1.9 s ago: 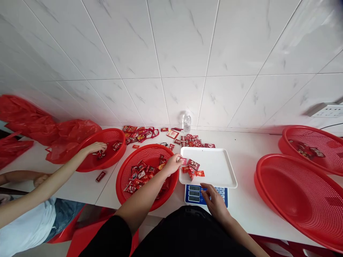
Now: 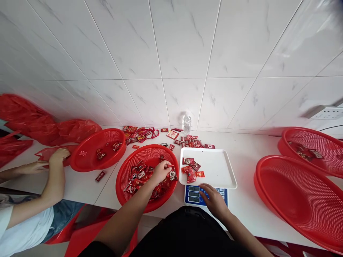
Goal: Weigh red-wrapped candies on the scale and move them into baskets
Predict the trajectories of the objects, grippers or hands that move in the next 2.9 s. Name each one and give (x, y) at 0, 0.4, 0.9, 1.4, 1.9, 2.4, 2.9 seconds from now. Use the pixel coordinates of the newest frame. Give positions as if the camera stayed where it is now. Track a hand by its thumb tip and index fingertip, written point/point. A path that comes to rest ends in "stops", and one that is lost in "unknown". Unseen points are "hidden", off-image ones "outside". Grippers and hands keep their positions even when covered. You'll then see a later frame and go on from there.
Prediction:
bunch of red-wrapped candies: (192, 171) (192, 171) (192, 171) (191, 165) (200, 160) (277, 176) (290, 196)
dark red candy packet: (173, 174) (196, 186) (199, 174) (209, 162) stops
orange-red candy packet: (168, 166) (188, 174) (183, 177) (173, 180) (174, 181) (178, 180) (176, 180)
left hand: (171, 168)/(172, 167) (193, 177)/(192, 173) (184, 175)/(181, 173) (173, 177)/(171, 175) (174, 178)/(172, 176) (177, 176)/(176, 174) (176, 176)/(175, 175)
right hand: (202, 192)/(198, 186) (195, 180)/(192, 184) (199, 174)/(199, 172) (182, 175)/(183, 161) (197, 160)/(197, 159) (281, 173)/(283, 175) (250, 168)/(254, 165)

